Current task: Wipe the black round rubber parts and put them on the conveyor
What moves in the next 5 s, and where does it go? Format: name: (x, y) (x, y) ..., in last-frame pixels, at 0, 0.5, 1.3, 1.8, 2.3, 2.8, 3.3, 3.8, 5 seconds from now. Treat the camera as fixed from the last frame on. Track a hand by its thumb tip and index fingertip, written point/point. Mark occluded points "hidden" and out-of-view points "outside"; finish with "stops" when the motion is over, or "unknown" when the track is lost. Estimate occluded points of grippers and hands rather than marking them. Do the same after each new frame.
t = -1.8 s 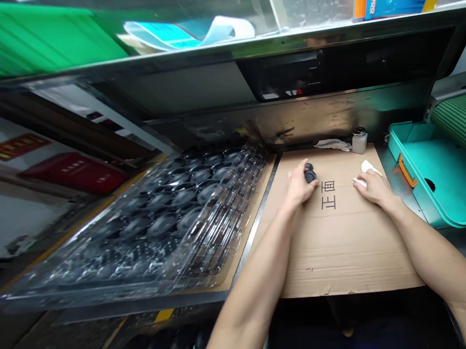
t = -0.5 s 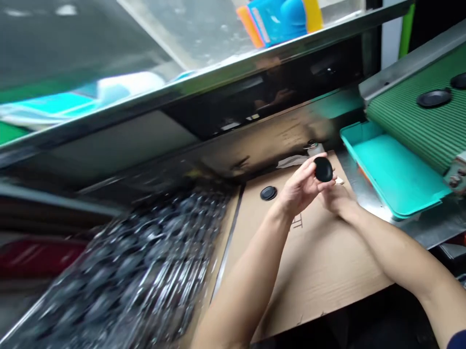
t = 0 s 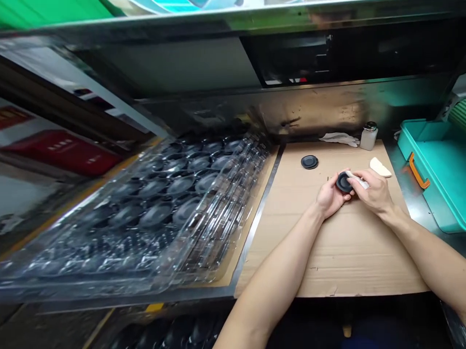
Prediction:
small white cloth: (357, 179) (352, 176) (341, 192) (346, 186) (344, 190) (343, 194) (345, 189) (347, 185) (350, 189)
left hand: (339, 171)/(352, 168) (343, 171)/(355, 174) (337, 173)/(353, 176) (338, 173)/(355, 172) (338, 172)/(354, 170) (332, 172)/(348, 171) (335, 173)/(354, 172) (332, 173)/(347, 169) (329, 170)/(345, 166)
right hand: (353, 178)/(351, 175) (355, 179)/(352, 182) (341, 195)/(337, 196) (347, 190)/(344, 191) (344, 188)/(341, 188) (343, 193)/(339, 197) (340, 187)/(333, 187) (347, 189)/(345, 192) (347, 184)/(343, 185)

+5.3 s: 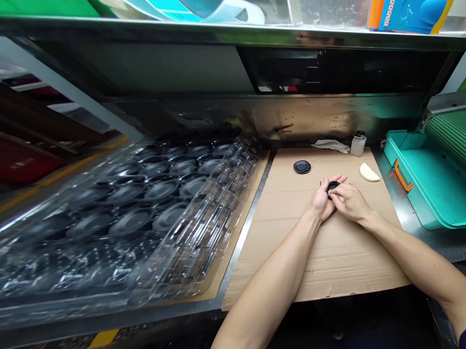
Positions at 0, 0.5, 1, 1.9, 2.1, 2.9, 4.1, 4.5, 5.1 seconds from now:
black round rubber part: (333, 187) (327, 183) (329, 184) (319, 180) (318, 180) (337, 193) (341, 198) stops
small white cloth: (333, 195) (349, 215) (349, 215) (349, 219) (341, 216) (348, 191) (357, 209) (355, 211) (355, 215)
cream half-round sponge: (369, 174) (366, 169) (341, 180) (358, 178) stops
left hand: (328, 176)/(342, 174) (316, 172)/(328, 166) (321, 175)/(332, 172) (308, 174)/(318, 170) (307, 174)/(316, 170) (331, 174)/(344, 189) (338, 175)/(345, 193) (342, 180)/(342, 202) (341, 182)/(340, 203)
right hand: (333, 195)/(330, 199) (362, 175)/(362, 169) (340, 195)/(331, 186) (337, 212)/(339, 209) (340, 222)/(341, 218) (345, 187)/(343, 191) (345, 190)/(347, 195) (348, 193)/(351, 197) (349, 194)/(350, 198)

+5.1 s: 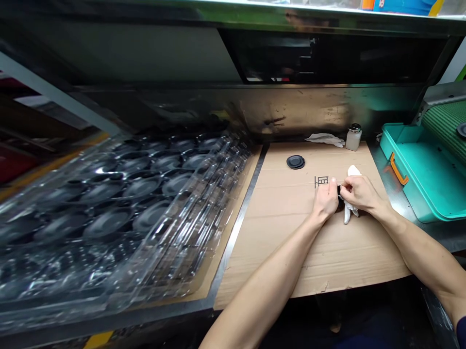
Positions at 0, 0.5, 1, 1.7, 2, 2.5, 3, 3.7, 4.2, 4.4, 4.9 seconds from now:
black round rubber part: (339, 192) (340, 195) (338, 192) (327, 177) (328, 178) (326, 179) (329, 179) (331, 180) (324, 177) (329, 179) (328, 179)
small white cloth: (349, 208) (354, 206) (353, 207) (359, 229) stops
cream half-round sponge: (354, 172) (354, 172) (354, 172) (324, 183) (328, 186) (334, 178) (335, 183) (341, 171) (328, 182) (341, 169) (337, 171)
left hand: (336, 175)/(335, 196) (337, 175)/(336, 196) (332, 171)/(338, 189) (316, 170)/(329, 168) (318, 171)/(331, 169) (318, 170)/(329, 168) (322, 171)/(333, 170) (322, 172)/(332, 169) (318, 172)/(327, 166) (321, 173)/(330, 168) (322, 173)/(329, 164)
right hand: (345, 187)/(345, 192) (345, 186)/(346, 192) (346, 187)/(348, 192) (328, 191)/(322, 186) (338, 195)/(325, 189) (336, 179)/(332, 177) (333, 183)/(335, 185) (340, 176)/(339, 171) (327, 190)/(324, 178) (334, 183)/(334, 172) (329, 186)/(328, 177)

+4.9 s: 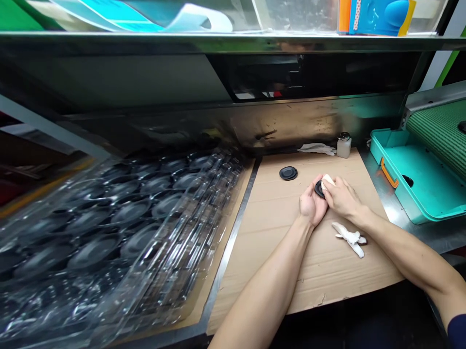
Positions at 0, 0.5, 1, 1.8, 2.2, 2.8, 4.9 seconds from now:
black round rubber part: (320, 189) (322, 190) (312, 187) (315, 181) (318, 184) (313, 191) hidden
small white cloth: (350, 238) (350, 238) (348, 228) (343, 218) stops
cream half-round sponge: (328, 181) (335, 179) (348, 186) (342, 184) (343, 184) (342, 184) hidden
left hand: (313, 184)/(320, 174) (315, 184)/(321, 179) (304, 182)/(311, 175) (326, 188)/(307, 167) (330, 190)/(305, 164) (320, 189)/(313, 182) (412, 156)/(401, 133)
right hand: (321, 197)/(320, 188) (333, 193)/(330, 186) (335, 230)/(343, 224) (339, 190)/(339, 180) stops

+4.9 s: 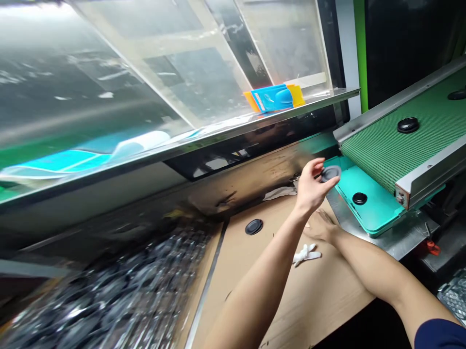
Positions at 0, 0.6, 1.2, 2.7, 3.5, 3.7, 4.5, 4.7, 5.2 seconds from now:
black round rubber part: hidden (279, 226) (280, 229) (284, 228) (288, 229) (286, 230) stops
flat dark round rubber part: (331, 174) (229, 302) stops
cream half-round sponge: hidden (271, 230) (266, 233) (273, 235) (277, 239) (268, 245) (267, 235) (264, 231) (266, 237)
left hand: (338, 179)/(324, 163) (280, 231)/(281, 220) (274, 223)/(276, 218) (274, 224)/(284, 214) (281, 222)/(289, 218) stops
right hand: (301, 224)/(301, 216) (285, 233)/(284, 223) (285, 234)/(281, 224) (290, 233)/(288, 222) (292, 228)/(294, 225) (289, 231)/(291, 230) (288, 223)/(291, 217) (285, 224)/(291, 220) (288, 227)/(293, 221)

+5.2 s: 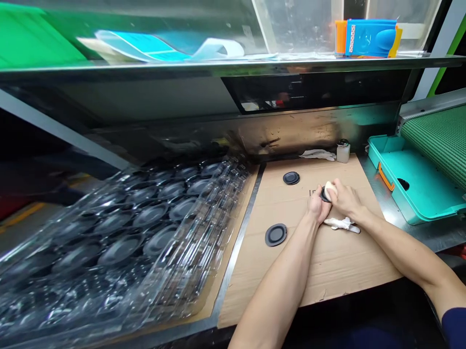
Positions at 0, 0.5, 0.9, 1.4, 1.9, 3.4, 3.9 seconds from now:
black round rubber part: (325, 195) (328, 195) (321, 189) (327, 190) (329, 193) (318, 180) (323, 184)
small white cloth: (343, 224) (343, 224) (343, 224) (333, 185) (332, 188) (339, 196) (333, 209)
cream half-round sponge: (330, 189) (333, 187) stops
left hand: (320, 184)/(332, 181) (321, 184)/(333, 181) (312, 181)/(325, 178) (320, 181)/(330, 176) (326, 183)/(333, 183) (320, 178)/(311, 169) (337, 185)/(313, 164)
right hand: (331, 189)/(333, 185) (334, 188)/(337, 186) (343, 178)/(346, 174) (334, 188)/(333, 186) (334, 188)/(334, 192) (338, 190)/(340, 193) (331, 211)/(333, 212)

